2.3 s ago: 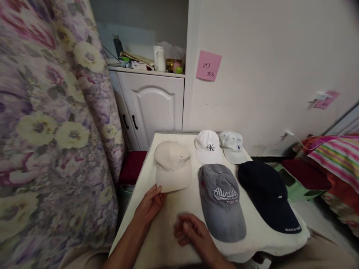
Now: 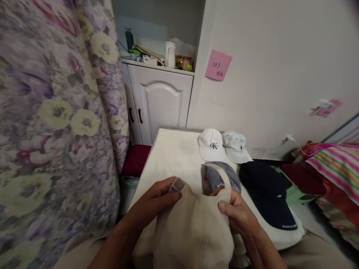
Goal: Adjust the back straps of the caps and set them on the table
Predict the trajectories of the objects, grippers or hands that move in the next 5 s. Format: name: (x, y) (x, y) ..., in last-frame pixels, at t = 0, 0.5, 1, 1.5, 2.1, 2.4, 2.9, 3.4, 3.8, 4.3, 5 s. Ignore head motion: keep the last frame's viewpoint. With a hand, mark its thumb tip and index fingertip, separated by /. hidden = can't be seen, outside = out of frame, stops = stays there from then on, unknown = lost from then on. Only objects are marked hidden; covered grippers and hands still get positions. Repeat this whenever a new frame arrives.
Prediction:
beige baseball cap: (192, 228) (201, 217) (211, 236) (216, 245) (212, 242) (216, 242) (210, 246) (208, 241) (208, 239) (207, 241) (207, 245)
left hand: (182, 194)/(185, 195) (191, 181)/(191, 185) (202, 198)/(200, 204) (209, 204)/(207, 210) (205, 199)/(198, 211) (205, 198)/(201, 207) (200, 202)/(200, 210) (202, 194)/(196, 203) (203, 198)/(199, 205) (206, 199)/(201, 204) (206, 203)/(202, 210)
right hand: (219, 206)/(213, 200) (236, 189)/(230, 189) (225, 191)/(220, 194) (213, 211)/(214, 201) (239, 185)/(233, 187) (259, 176)/(248, 179) (236, 180)/(229, 192) (217, 193)/(215, 202) (214, 189)/(221, 202) (212, 194)/(217, 204) (211, 200)/(216, 205)

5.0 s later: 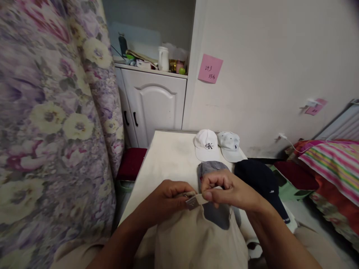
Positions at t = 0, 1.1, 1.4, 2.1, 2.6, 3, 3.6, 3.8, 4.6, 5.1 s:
beige baseball cap: (197, 239) (199, 239) (198, 240) (199, 239) (199, 240) (198, 238) (195, 240) (196, 241) (203, 250) outside
left hand: (197, 200)/(194, 207) (197, 197)/(187, 208) (197, 200)/(185, 210) (198, 199)/(189, 209) (199, 202)/(186, 210) (197, 198)/(186, 207) (199, 202)/(184, 209) (199, 202)/(184, 209) (202, 210)/(194, 217) (213, 226)/(215, 214)
right hand: (202, 197)/(207, 201) (199, 198)/(205, 199) (197, 197)/(203, 199) (201, 197)/(204, 197) (201, 202)/(204, 202) (202, 196)/(204, 192) (198, 199)/(202, 195) (200, 200)/(203, 196) (202, 213)/(206, 206) (216, 212)/(220, 211)

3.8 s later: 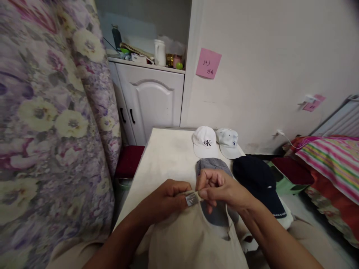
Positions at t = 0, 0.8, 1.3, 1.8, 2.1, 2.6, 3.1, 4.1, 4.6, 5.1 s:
beige baseball cap: (194, 238) (201, 247) outside outside outside outside outside outside outside outside
left hand: (197, 200)/(182, 207) (200, 207)/(192, 215) (210, 223)/(213, 211) (220, 241)/(222, 223) (221, 240)/(223, 223) (221, 240)/(221, 223) (226, 243)/(224, 229) (242, 247)/(234, 243) (238, 245)/(232, 244) (242, 249)/(238, 258)
right hand: (197, 197)/(201, 193) (200, 210)/(204, 203) (214, 209)/(218, 208) (224, 226)/(229, 224) (230, 227)/(228, 222) (232, 233)/(225, 223) (235, 230)/(230, 232) (242, 228)/(239, 238) (244, 229)/(240, 239) (242, 238)/(242, 243)

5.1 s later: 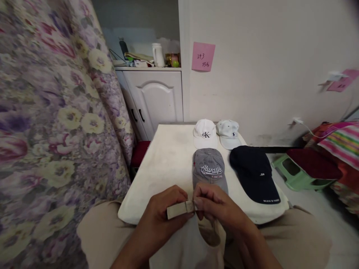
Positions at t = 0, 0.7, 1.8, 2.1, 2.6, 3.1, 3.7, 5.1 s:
beige baseball cap: (192, 241) (193, 242) (192, 242) (195, 246) (193, 246) (167, 215) (187, 206) (208, 222)
left hand: (193, 211)/(189, 217) (192, 209)/(187, 219) (192, 202)/(181, 213) (192, 210)/(185, 217) (184, 216)/(182, 201) (171, 182)/(181, 172) (183, 186)/(189, 177) (215, 186)/(210, 198)
right hand: (193, 203)/(197, 209) (195, 201)/(200, 209) (189, 207)/(193, 201) (190, 216)/(191, 202) (186, 212)/(187, 200) (188, 175)/(190, 171) (197, 174)/(197, 174) (218, 197)/(221, 192)

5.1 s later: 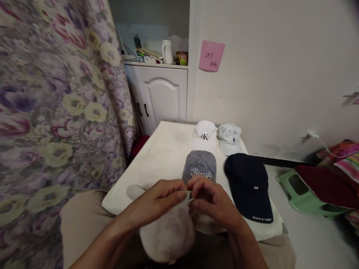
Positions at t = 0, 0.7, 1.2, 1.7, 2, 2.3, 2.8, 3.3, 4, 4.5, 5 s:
beige baseball cap: (171, 232) (162, 225) (163, 228) (163, 228) (163, 228) (165, 227) (165, 226) (164, 221) (178, 225) (169, 215) (170, 218)
left hand: (189, 193)/(184, 205) (181, 186)/(175, 200) (181, 185)/(173, 199) (183, 186)/(177, 201) (182, 187)/(177, 200) (182, 186)/(177, 200) (182, 185)/(177, 199) (179, 181)/(174, 194) (178, 202)/(182, 176) (160, 195)/(173, 185) (177, 194)/(181, 185)
right hand: (190, 206)/(195, 201) (186, 191)/(194, 197) (188, 197)/(193, 198) (185, 199)/(188, 201) (183, 198)/(186, 201) (184, 194)/(186, 199) (184, 195)/(186, 193) (188, 183)/(186, 185) (186, 190)/(186, 181) (182, 190)/(183, 182) (184, 185)/(186, 184)

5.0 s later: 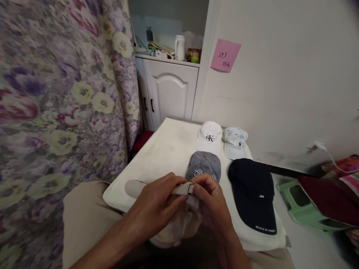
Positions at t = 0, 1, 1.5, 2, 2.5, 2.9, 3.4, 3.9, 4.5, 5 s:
beige baseball cap: (178, 221) (176, 225) (175, 226) (174, 226) (172, 228) (173, 229) (173, 230) (170, 237) (158, 241) (157, 244)
left hand: (185, 195)/(189, 186) (186, 197)/(191, 185) (184, 199)/(189, 186) (185, 202)/(189, 189) (182, 202)/(187, 190) (183, 202)/(188, 190) (185, 204)/(187, 191) (181, 213)/(187, 195) (174, 203)/(176, 208) (177, 212)/(176, 217)
right hand: (193, 187)/(194, 186) (188, 188)/(190, 185) (192, 193)/(192, 188) (189, 195)/(190, 190) (187, 196)/(187, 192) (187, 201)/(189, 194) (191, 199)/(191, 194) (187, 206)/(189, 199) (185, 210)/(185, 197) (178, 214)/(182, 202)

